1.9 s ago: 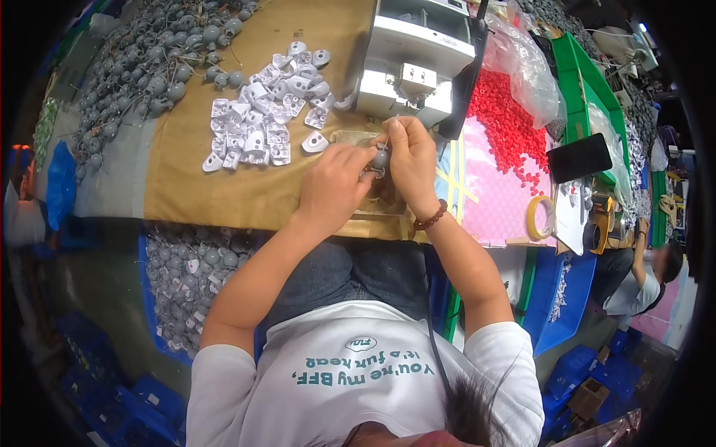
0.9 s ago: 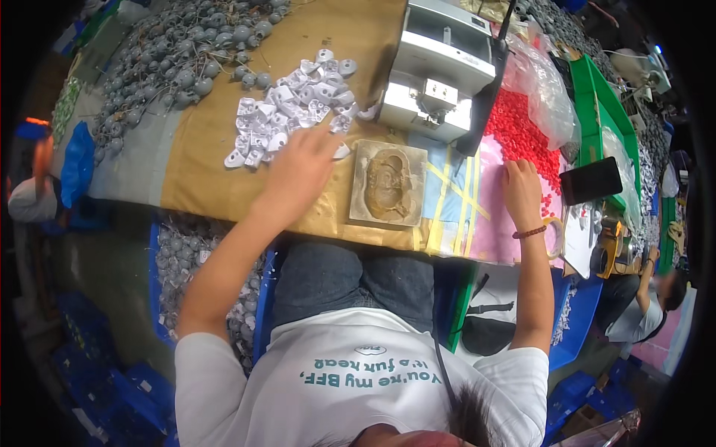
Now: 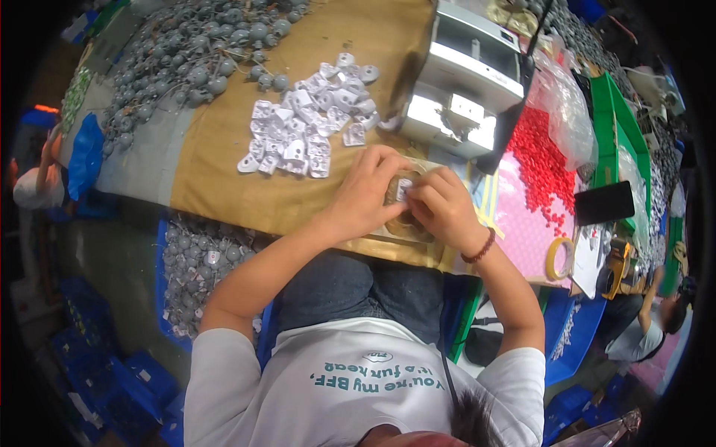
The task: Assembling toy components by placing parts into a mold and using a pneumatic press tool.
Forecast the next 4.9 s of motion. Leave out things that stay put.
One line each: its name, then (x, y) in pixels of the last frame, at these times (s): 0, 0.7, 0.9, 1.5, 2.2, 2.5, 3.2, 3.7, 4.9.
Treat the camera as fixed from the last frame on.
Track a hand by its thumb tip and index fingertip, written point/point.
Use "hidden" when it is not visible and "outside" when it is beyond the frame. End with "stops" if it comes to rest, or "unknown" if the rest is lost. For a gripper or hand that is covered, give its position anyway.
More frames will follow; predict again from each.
black electric screwdriver: (509, 114) (509, 114) (509, 114) (509, 114) (509, 114) (509, 114) (509, 114) (509, 114) (505, 68)
gray ball part with cord: hidden hidden hidden (445, 217) (462, 205) (458, 196) (448, 173) (416, 181) (412, 174)
left hand: (403, 197)/(407, 169) (249, 55)/(250, 49) (243, 19)/(243, 17) (390, 201)/(406, 158) (374, 235)/(389, 215) (387, 217)/(407, 192) (389, 216)/(405, 195) (389, 212)/(402, 196) (402, 199)/(409, 177)
right hand: (415, 201)/(415, 193) (423, 201)/(426, 178) (458, 181)/(463, 155) (427, 189)/(413, 173) (417, 221)/(412, 199) (435, 214)/(424, 195) (451, 175)/(447, 157) (412, 191)/(427, 165) (463, 56)/(463, 68)

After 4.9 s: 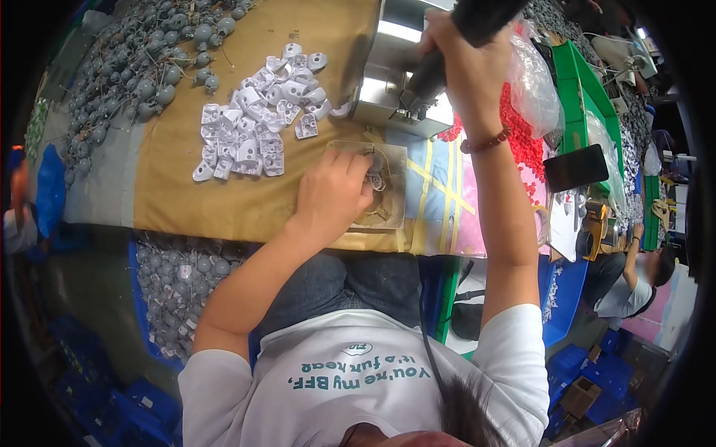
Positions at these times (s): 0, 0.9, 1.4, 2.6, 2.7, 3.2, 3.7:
black electric screwdriver: (459, 39) (478, 130) (468, 116) (467, 90) stops
white plastic shell: hidden hidden hidden hidden hidden (306, 129) (372, 194)
gray ball part with cord: (370, 160) hidden hidden (363, 184) (283, 239) hidden hidden
left hand: (363, 186)/(367, 163) (361, 186)/(367, 165) (362, 185)/(364, 165) (347, 204)/(357, 180) (270, 251)/(284, 225) (309, 143)/(302, 124) (366, 195)/(368, 186)
right hand: (412, 31)/(413, 44) (375, 156)/(400, 109) (381, 149)/(401, 104) (392, 136)/(374, 139) (429, 155)/(418, 157) (457, 145)/(457, 131) (460, 149)/(460, 135)

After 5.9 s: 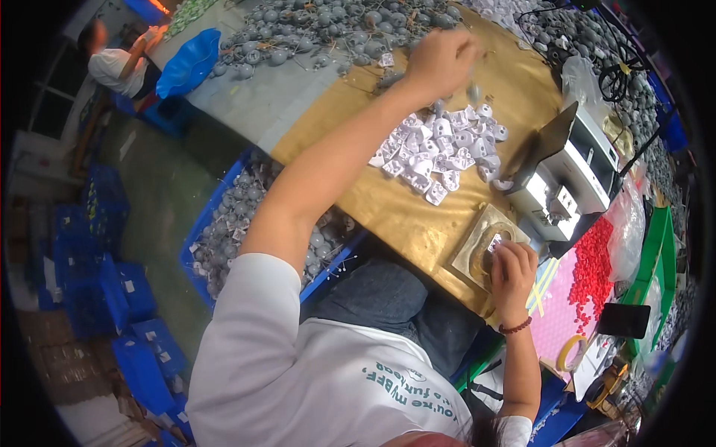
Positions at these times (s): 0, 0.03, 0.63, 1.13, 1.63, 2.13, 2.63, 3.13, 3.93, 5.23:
yellow tape roll: (572, 353) (572, 353) (572, 353) (572, 353) (572, 353) (572, 353) (572, 353) (572, 353) (626, 303) (250, 25)
gray ball part with cord: hidden hidden hidden (529, 181) (464, 210) (458, 271) hidden hidden hidden hidden
gray ball part with cord: (474, 94) (482, 146) (465, 144) stops
left hand: (473, 67)/(475, 65) (482, 61)/(485, 60) (528, 232)/(519, 226) (544, 198)/(545, 163) (476, 229)/(488, 207) (455, 290)/(469, 280) (454, 276)/(465, 269) (460, 254)/(489, 238) (489, 271)/(493, 252) (512, 265)/(528, 245)
right hand: (499, 259)/(501, 249) (499, 259)/(501, 249) (525, 252)/(542, 225) (566, 179)/(572, 155) (520, 184)/(512, 162) (507, 265)/(505, 257) (493, 273)/(495, 263) (485, 269)/(489, 262) (596, 285)/(614, 268) (264, 26)/(262, 6)

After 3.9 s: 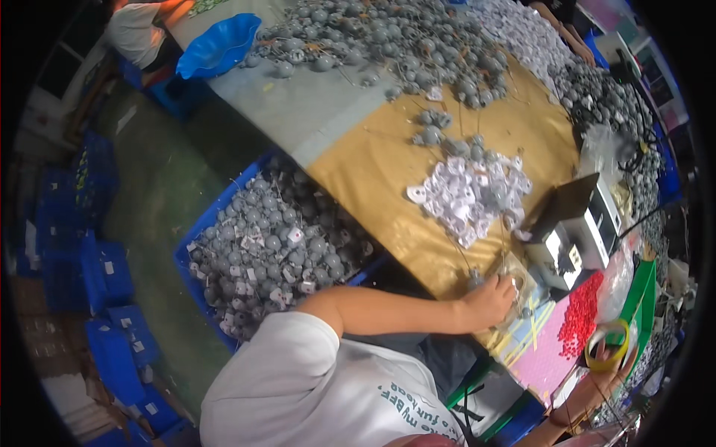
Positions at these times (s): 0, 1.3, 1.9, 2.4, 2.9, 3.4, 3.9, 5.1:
yellow tape roll: (609, 345) (312, 22) (375, 85) (577, 322) (547, 388) (528, 388) (481, 373) (523, 383)
left hand: (497, 310)/(502, 293) (522, 309)/(535, 292) (519, 306)/(527, 293) (491, 297)/(501, 291) (484, 284)/(507, 281) (483, 286)/(506, 281) (484, 284)/(506, 280) (487, 291)/(508, 286)
right hand: (585, 329)/(601, 316) (327, 28)/(327, 5) (404, 81)/(385, 82) (595, 339)/(589, 332) (544, 408)/(557, 405) (533, 401)/(534, 394) (480, 375)/(484, 368) (519, 396)/(534, 387)

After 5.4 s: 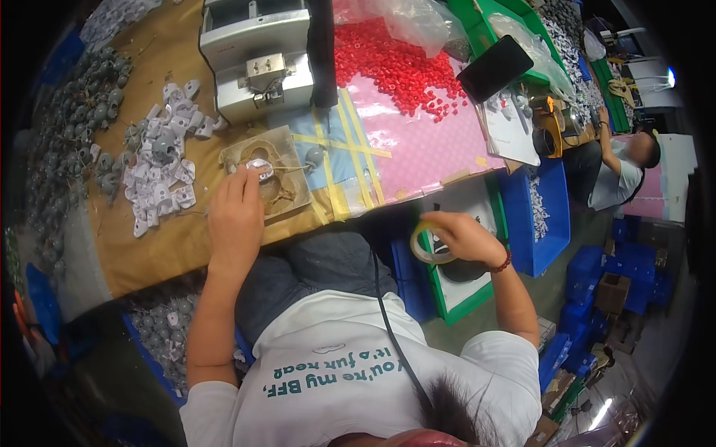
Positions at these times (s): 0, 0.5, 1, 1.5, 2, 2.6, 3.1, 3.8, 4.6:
yellow tape roll: (434, 241) (506, 156) (502, 139) stops
gray ball part with cord: (314, 156) (314, 156) (314, 162) hidden hidden hidden hidden (313, 160) (272, 167)
left hand: (249, 197)/(253, 171) (252, 199)/(253, 172) (257, 202)/(256, 171) (259, 201)/(252, 182) (259, 201)/(254, 186) (246, 187)/(249, 170) (240, 178)/(242, 166) (267, 199)/(264, 172) (264, 199)/(263, 177)
right hand: (436, 231)/(424, 214) (515, 157)/(516, 145) (325, 166)/(309, 155) (290, 182)/(268, 171) (291, 187)/(271, 177) (286, 169)/(265, 162) (291, 180)/(263, 168) (334, 160)/(317, 142) (281, 175)/(269, 155)

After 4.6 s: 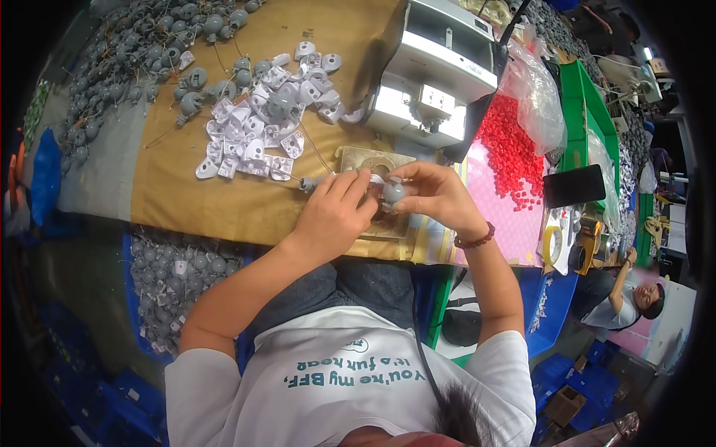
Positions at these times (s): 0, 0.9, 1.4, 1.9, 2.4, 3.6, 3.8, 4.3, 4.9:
black electric screwdriver: (481, 106) (481, 106) (481, 106) (481, 106) (585, 134) (503, 112) (498, 127) (425, 162) (526, 127)
gray ball part with cord: (393, 192) (384, 176) (383, 175) (382, 175) (382, 174) hidden hidden hidden (379, 172)
left hand: (360, 213)/(372, 192) (361, 211)/(368, 196) (364, 209)/(373, 192) (374, 202)/(385, 171) (366, 197)/(377, 172) (372, 195)/(379, 172) (371, 194)/(377, 176) (376, 195)/(371, 176) (368, 194)/(368, 169)
right hand: (396, 203)/(391, 177) (399, 186)/(396, 163) (390, 186)/(373, 166) (477, 121)/(505, 103) (535, 107)/(554, 97) (410, 137)/(460, 73) (398, 157)/(448, 97) (357, 190)/(385, 133) (457, 139)/(467, 125)

